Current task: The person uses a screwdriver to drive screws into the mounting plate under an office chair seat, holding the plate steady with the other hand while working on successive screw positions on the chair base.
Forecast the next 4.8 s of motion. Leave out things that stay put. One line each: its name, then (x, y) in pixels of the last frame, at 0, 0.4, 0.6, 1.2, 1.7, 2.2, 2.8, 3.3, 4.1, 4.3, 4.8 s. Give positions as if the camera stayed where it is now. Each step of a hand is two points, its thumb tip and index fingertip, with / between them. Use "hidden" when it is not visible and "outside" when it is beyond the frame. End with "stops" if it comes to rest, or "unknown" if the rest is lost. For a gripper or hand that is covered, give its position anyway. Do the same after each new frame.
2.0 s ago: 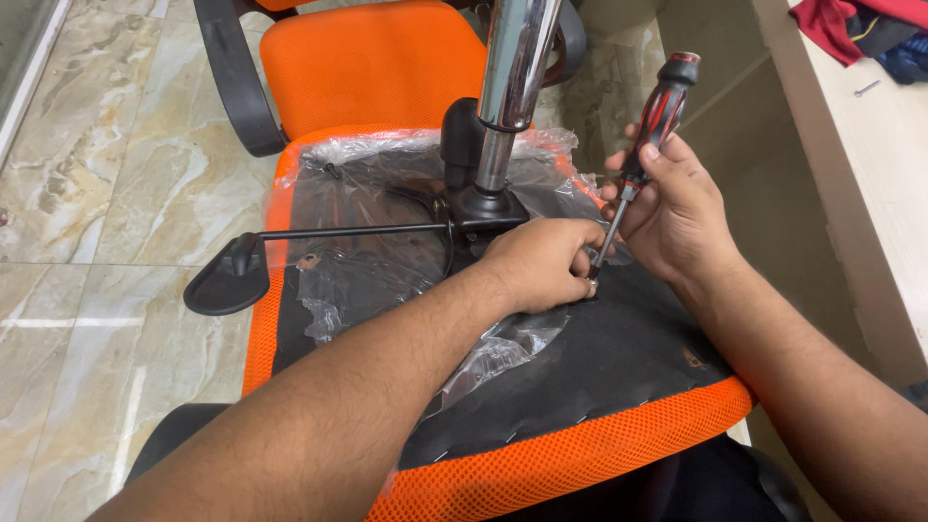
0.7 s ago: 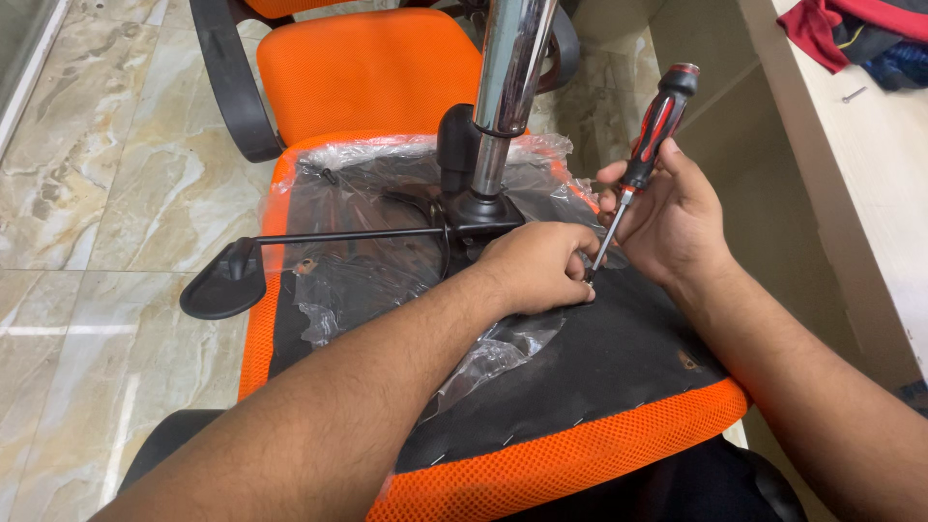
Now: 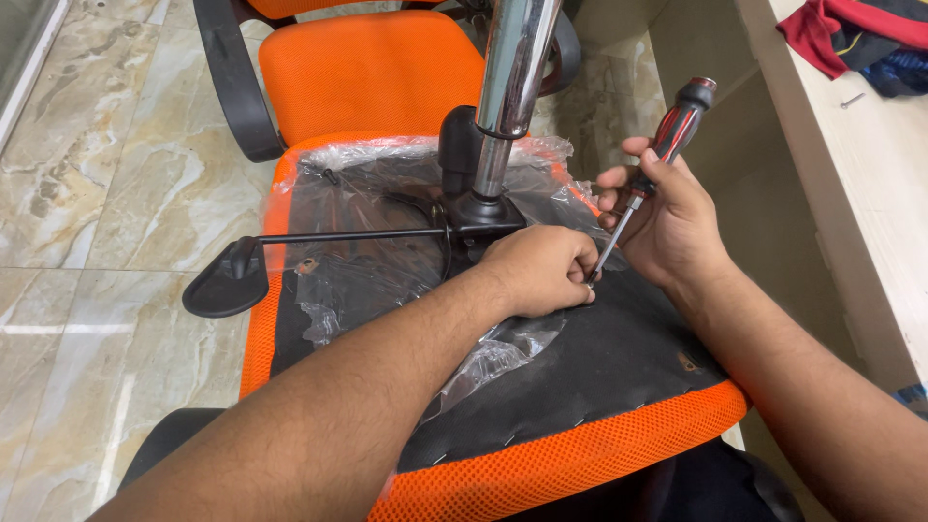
red and black screwdriver: (650, 173) (634, 166) (639, 166) (641, 165) (649, 169) (620, 164) (619, 160) (619, 162) (633, 163) (635, 166) (622, 163)
right hand: (651, 154)/(633, 145) (644, 155)/(639, 152) (666, 150)/(631, 152) (653, 154)/(630, 152) (653, 152)/(633, 158) (646, 154)/(625, 161) (640, 161)/(622, 158) (629, 167)/(624, 152) (637, 155)/(629, 148) (644, 159)/(624, 153) (621, 170)/(630, 141)

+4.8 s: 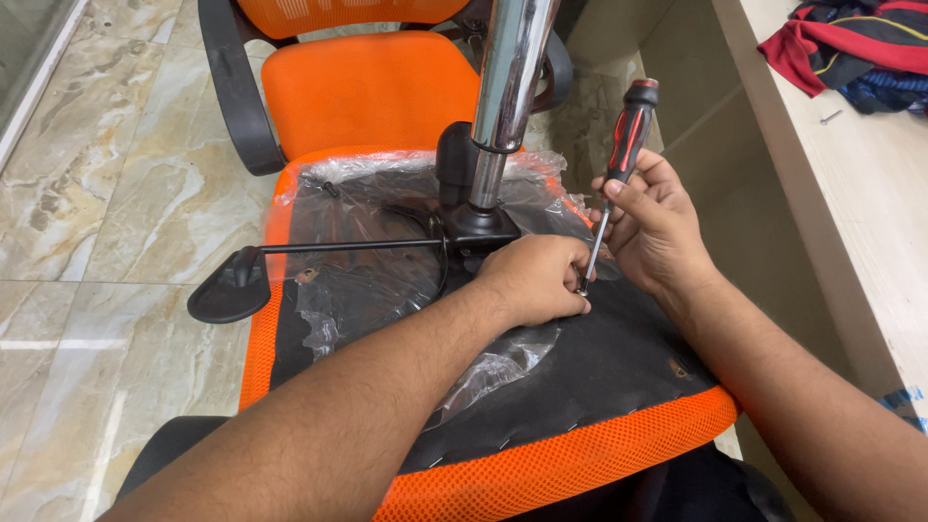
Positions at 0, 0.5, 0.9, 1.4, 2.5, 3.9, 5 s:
left hand: (584, 313)/(581, 283) (584, 309)/(583, 281) (579, 312)/(584, 280) (586, 311)/(582, 284) (581, 309)/(589, 282) (579, 313)/(566, 298) (581, 314)/(573, 301)
right hand: (616, 182)/(624, 154) (620, 180)/(611, 152) (631, 190)/(606, 153) (609, 188)/(613, 161) (633, 173)/(614, 154) (642, 178)/(628, 166) (635, 172)/(632, 166)

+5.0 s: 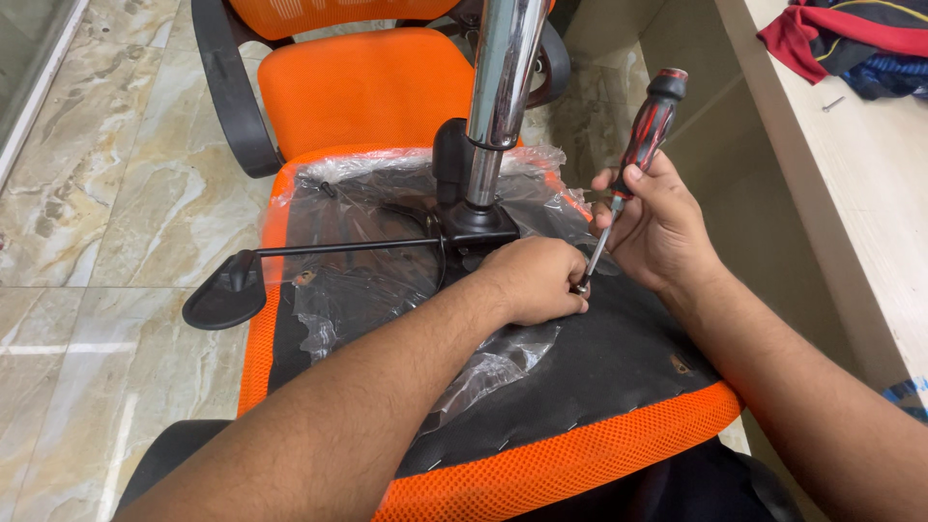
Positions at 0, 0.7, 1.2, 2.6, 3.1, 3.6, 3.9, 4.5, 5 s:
red and black screwdriver: (632, 170) (602, 160) (608, 162) (610, 164) (612, 163) (607, 166) (611, 162) (627, 170) (633, 177)
left hand: (582, 312)/(574, 299) (584, 309)/(567, 294) (583, 307)/(561, 294) (583, 310)/(572, 300) (587, 309)/(565, 296) (593, 309)/(565, 292) (593, 307)/(570, 292) (566, 253)/(570, 260) (578, 320)/(573, 310)
right hand: (633, 167)/(630, 161) (598, 164)/(581, 154) (629, 156)/(598, 153) (638, 148)/(593, 152) (606, 160)/(611, 154) (631, 151)/(583, 149) (635, 149)/(592, 147) (645, 157)/(615, 155) (653, 164)/(616, 166)

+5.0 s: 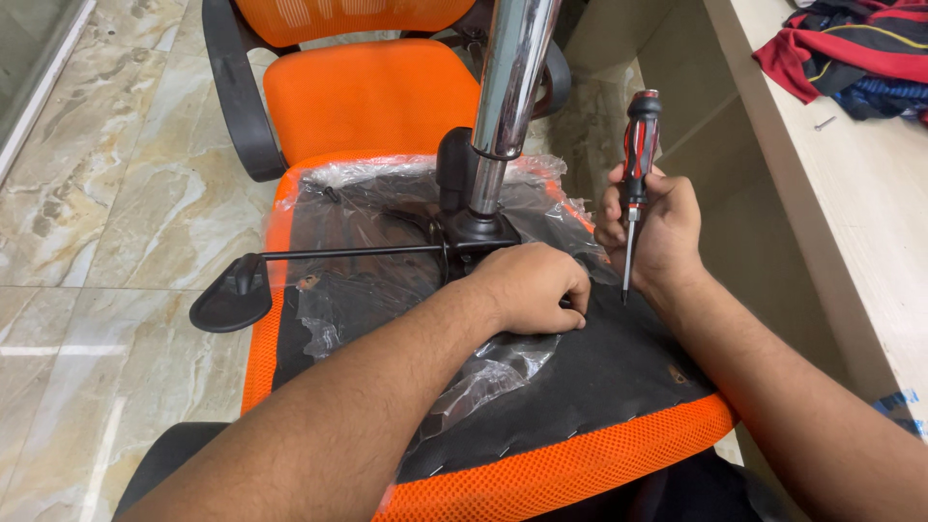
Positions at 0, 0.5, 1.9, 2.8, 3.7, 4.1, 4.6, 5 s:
red and black screwdriver: (635, 186) (617, 196) (616, 197) (599, 207) (610, 204) (608, 205) (604, 207) (621, 210)
left hand: (578, 325)/(573, 316) (581, 325)/(568, 310) (583, 312)/(566, 295) (583, 317)/(561, 302) (585, 319)/(562, 305) (584, 313)/(573, 294) (582, 313)/(572, 292) (583, 316)/(564, 295)
right hand: (655, 173)/(618, 175) (642, 191)/(601, 189) (626, 205)/(604, 186) (614, 205)/(588, 194) (587, 208)/(585, 205) (592, 203)/(593, 194) (619, 204)/(594, 184) (600, 194)/(603, 196)

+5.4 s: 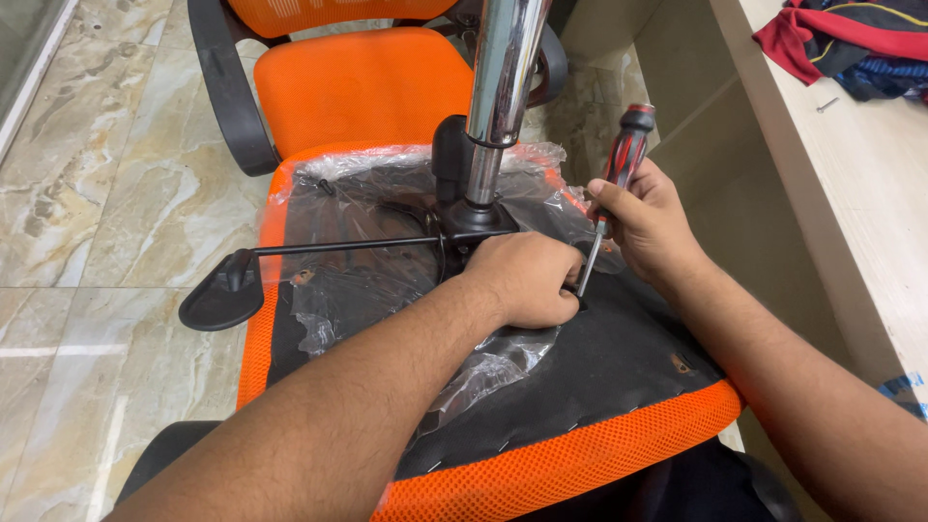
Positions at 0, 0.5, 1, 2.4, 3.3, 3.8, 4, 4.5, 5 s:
red and black screwdriver: (610, 196) (644, 188) (651, 183) (659, 180) (570, 246) (568, 238) (570, 229) (615, 204) (646, 211)
left hand: (562, 301)/(563, 289) (553, 283)/(559, 283) (546, 254)/(548, 255) (565, 230)/(548, 236) (514, 221)/(498, 223) (520, 224)/(497, 225) (516, 237)/(496, 235) (516, 227)/(503, 229) (514, 215)/(499, 221)
right hand: (597, 183)/(606, 178) (644, 158)/(641, 169) (656, 153)/(653, 164) (670, 148)/(663, 153) (558, 273)/(567, 255) (552, 247)/(548, 232) (555, 236)/(552, 218) (579, 201)/(594, 199) (654, 188)/(624, 197)

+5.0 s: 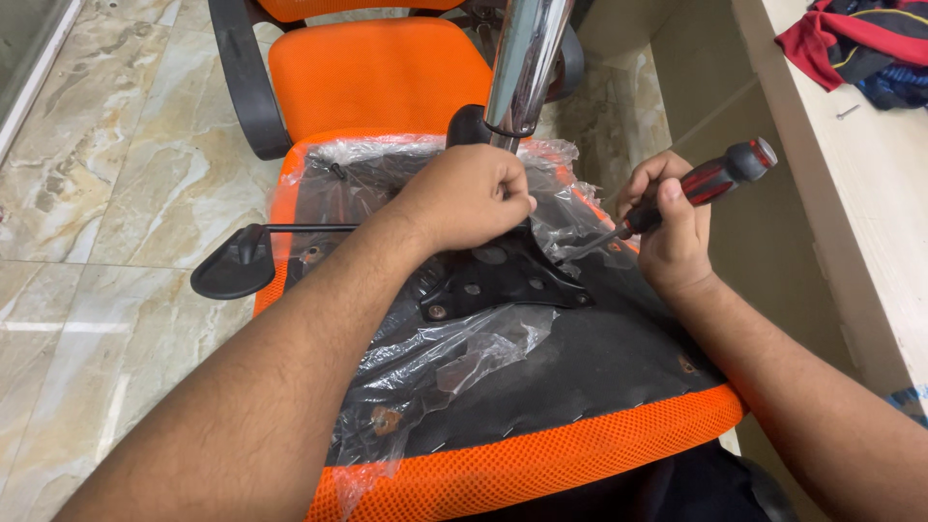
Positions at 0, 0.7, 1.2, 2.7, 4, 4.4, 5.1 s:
red and black screwdriver: (661, 206) (603, 186) (547, 205) (563, 188) (619, 180) (628, 199) (633, 200)
left hand: (528, 206)/(512, 211) (432, 317)/(443, 293) (436, 312)/(444, 301) (489, 255)/(461, 253) (547, 285)/(531, 266) (551, 273)/(543, 239) (552, 258)/(552, 261)
right hand: (671, 183)/(640, 192) (599, 166)/(597, 170) (542, 203)/(542, 182) (564, 183)/(562, 141) (624, 151)/(621, 159) (634, 158)/(615, 192) (641, 158)/(616, 198)

